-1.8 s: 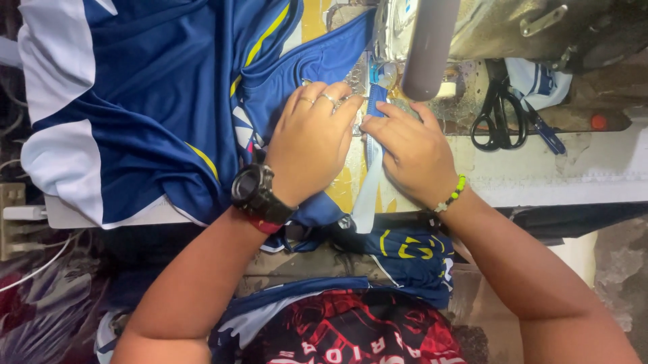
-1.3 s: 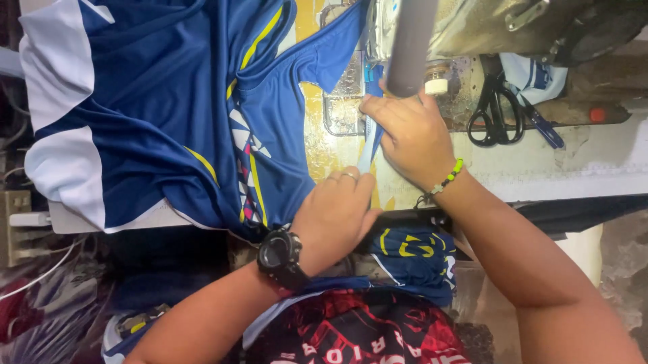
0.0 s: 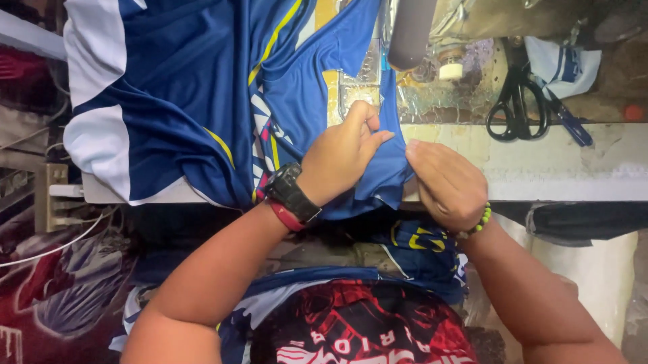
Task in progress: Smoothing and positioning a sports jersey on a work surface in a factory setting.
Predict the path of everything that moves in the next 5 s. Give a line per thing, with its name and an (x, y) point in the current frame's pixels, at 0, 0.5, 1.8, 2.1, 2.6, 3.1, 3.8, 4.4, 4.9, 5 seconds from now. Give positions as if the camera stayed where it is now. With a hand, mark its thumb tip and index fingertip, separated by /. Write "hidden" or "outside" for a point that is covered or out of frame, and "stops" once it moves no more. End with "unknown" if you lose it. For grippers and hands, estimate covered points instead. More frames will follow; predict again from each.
blue and white jersey with yellow number 1: (208, 101) (205, 102) (209, 89) (205, 90) (225, 115) (217, 115) (216, 113) (216, 105) (213, 95) (210, 94)
left hand: (387, 137)/(372, 127) (368, 159)/(392, 131) (362, 108)/(377, 87) (369, 142)/(358, 126) (500, 219)/(489, 212) (384, 146)/(365, 112) (376, 154)/(385, 118) (370, 110)/(372, 77) (370, 75)/(371, 40) (370, 67)/(374, 29)
right hand: (409, 168)/(401, 155) (398, 182)/(382, 168) (397, 112)/(386, 112) (400, 98)/(381, 95) (395, 183)/(375, 173) (402, 192)/(390, 175) (398, 188)/(388, 180) (395, 137)/(386, 136) (397, 104)/(386, 106) (397, 99)/(384, 100)

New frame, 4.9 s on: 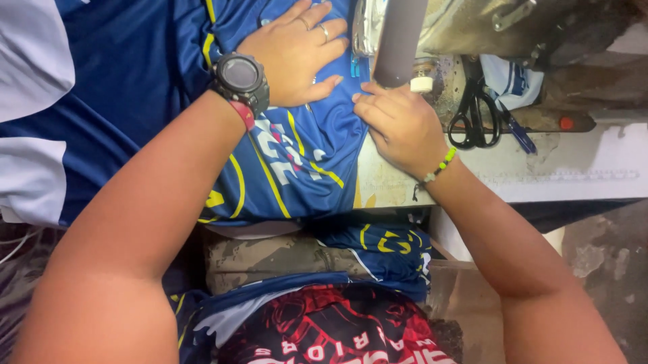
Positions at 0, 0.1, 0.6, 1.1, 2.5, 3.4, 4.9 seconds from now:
blue and white jersey with yellow number 1: (167, 96) (163, 95) (197, 130) (184, 130) (181, 123) (191, 99) (191, 109)
left hand: (339, 80)/(339, 45) (339, 72)/(342, 33) (384, 241)/(376, 236) (333, 163)/(316, 155) (352, 181)/(352, 135) (339, 114)/(346, 68) (350, 164)/(359, 125)
right hand: (367, 111)/(355, 112) (367, 106)/(353, 106) (362, 160)/(347, 147) (373, 204)/(354, 188) (374, 197)/(371, 196) (367, 128)/(354, 125) (380, 197)/(371, 184)

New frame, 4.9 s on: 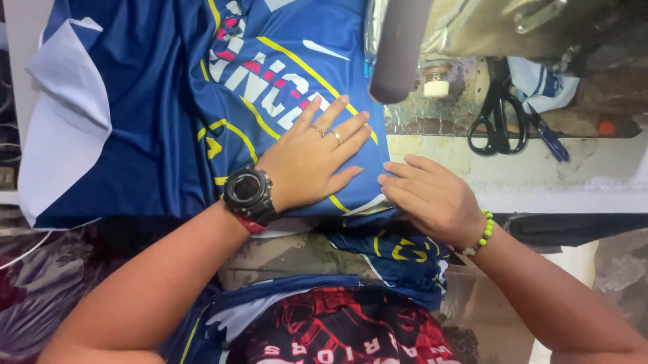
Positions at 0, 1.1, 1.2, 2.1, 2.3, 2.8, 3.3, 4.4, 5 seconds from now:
blue and white jersey with yellow number 1: (197, 111) (193, 93) (196, 93) (166, 91) (153, 88) (267, 51) stops
blue and white jersey with yellow number 8: (403, 258) (397, 246) (398, 248) (391, 243) (390, 244) (372, 226) (292, 246) (196, 148) (195, 167)
left hand: (361, 168)/(372, 127) (358, 117)/(372, 98) (354, 139)/(378, 121) (331, 95)/(355, 92) (333, 81)/(353, 81) (327, 231)/(310, 236) (167, 305)/(210, 257) (363, 168)/(377, 137) (373, 144)/(371, 110)
right hand: (389, 204)/(382, 190) (380, 143)/(369, 135) (382, 154)/(370, 140) (382, 131)/(366, 99) (383, 121)/(369, 90) (364, 180)/(380, 171) (380, 223)/(350, 223) (373, 241)/(367, 236) (384, 185)/(377, 171)

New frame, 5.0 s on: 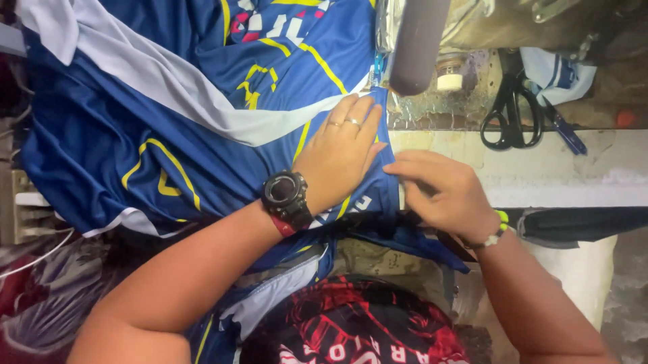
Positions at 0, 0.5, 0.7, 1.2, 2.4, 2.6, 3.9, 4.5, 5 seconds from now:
blue and white jersey with yellow number 8: (208, 167) (208, 160) (208, 159) (212, 154) (214, 157) (210, 155) (259, 132) (204, 125) (204, 134)
left hand: (385, 138)/(381, 105) (381, 142)/(381, 99) (382, 138)/(381, 92) (375, 122)/(382, 77) (377, 167)/(380, 120) (373, 167)/(377, 124) (354, 69)/(379, 22) (322, 136)/(288, 119) (374, 249)/(367, 266)
right hand: (396, 180)/(389, 165) (391, 177)/(394, 170) (400, 164)/(393, 163) (400, 150)/(389, 151) (424, 195)/(409, 182) (421, 187)/(407, 182) (397, 103)/(380, 97) (390, 105)/(377, 98) (383, 109)/(375, 98)

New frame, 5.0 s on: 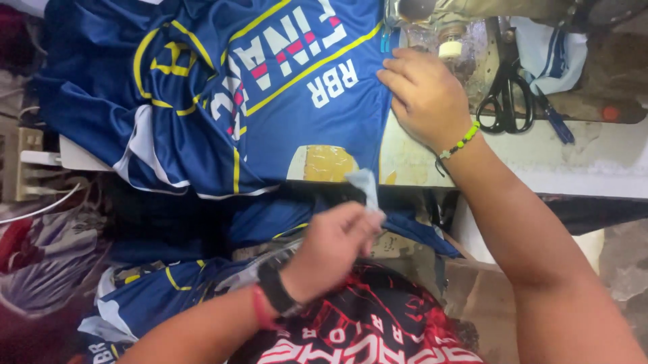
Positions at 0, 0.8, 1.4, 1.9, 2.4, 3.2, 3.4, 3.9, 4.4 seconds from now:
blue and white jersey with yellow number 8: (218, 91) (218, 80) (218, 80) (218, 79) (219, 76) (243, 74) (249, 79) (238, 56) (232, 81)
left hand: (371, 214)/(363, 231) (397, 130)/(402, 81) (386, 136)/(394, 88) (373, 139)/(373, 100) (365, 117)/(369, 80) (363, 53)/(388, 6) (363, 38)/(381, 2) (349, 126)/(358, 137) (414, 209)/(403, 204)
right hand: (386, 85)/(380, 73) (387, 183)/(383, 154) (409, 175)/(399, 167) (408, 169)/(401, 163) (400, 140)/(391, 138) (391, 99)/(382, 84) (385, 82)/(383, 72) (400, 82)/(379, 69) (382, 163)/(370, 144)

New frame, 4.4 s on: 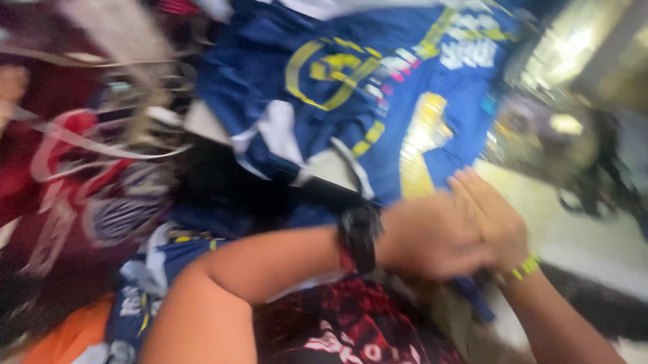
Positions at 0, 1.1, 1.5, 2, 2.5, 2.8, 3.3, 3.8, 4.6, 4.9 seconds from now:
blue and white jersey with yellow number 8: (354, 96) (343, 85) (351, 82) (349, 82) (342, 83) (360, 78) (357, 79) (362, 87) (347, 80) (348, 78)
left hand: (492, 253)/(477, 247) (456, 165)/(469, 139) (454, 141)/(474, 128) (453, 139)/(479, 123) (458, 112)/(486, 100) (483, 151)/(482, 155) (459, 157)/(488, 144) (458, 159)/(488, 148) (461, 147)/(473, 134) (464, 127)/(476, 119)
right hand: (461, 204)/(455, 183) (487, 182)/(472, 178) (493, 156)/(477, 152) (494, 157)/(477, 150) (493, 144)/(478, 129) (472, 182)/(464, 165) (476, 212)/(456, 200) (482, 219)/(462, 203) (483, 184)/(469, 178) (488, 167)/(470, 163)

